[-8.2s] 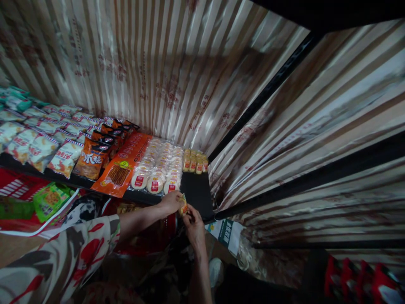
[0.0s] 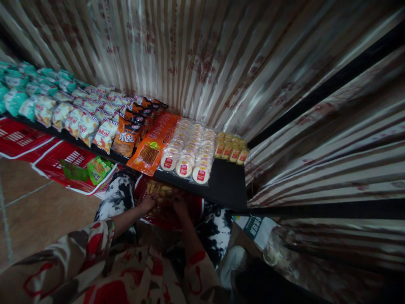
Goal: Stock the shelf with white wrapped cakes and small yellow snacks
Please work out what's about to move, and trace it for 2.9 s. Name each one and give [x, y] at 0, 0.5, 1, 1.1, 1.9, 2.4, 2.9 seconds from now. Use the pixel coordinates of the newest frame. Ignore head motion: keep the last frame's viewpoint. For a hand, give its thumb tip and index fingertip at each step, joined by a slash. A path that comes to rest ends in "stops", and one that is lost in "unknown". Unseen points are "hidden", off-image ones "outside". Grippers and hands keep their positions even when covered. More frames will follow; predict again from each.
small yellow snack packet: hidden [167, 202] [173, 202] [174, 201] [189, 198] [203, 198] [220, 196]
left hand: [158, 204]/[161, 199] [160, 203]/[163, 198] [166, 205]/[172, 194] [167, 205]/[173, 193] [186, 196]/[193, 186] [200, 192]/[206, 184] [217, 192]/[221, 185]

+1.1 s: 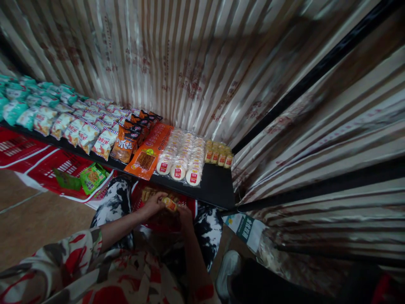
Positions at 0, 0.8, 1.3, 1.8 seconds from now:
small yellow snack packet: [170, 203] [183, 198] [196, 197] [211, 195]
left hand: [163, 206]/[168, 196] [180, 195]/[187, 187] [193, 191]/[197, 185] [207, 191]/[211, 185]
right hand: [177, 206]/[174, 208] [190, 207]/[187, 201] [194, 204]/[200, 196] [208, 201]/[214, 197]

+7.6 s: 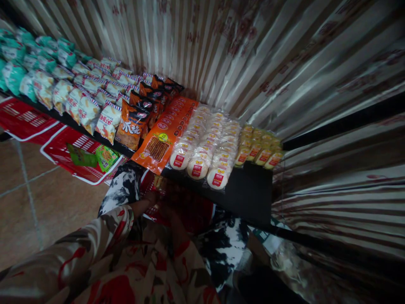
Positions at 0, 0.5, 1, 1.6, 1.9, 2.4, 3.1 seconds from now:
small yellow snack packet: hidden hidden hidden [168, 195] [173, 199] [179, 206] [210, 216]

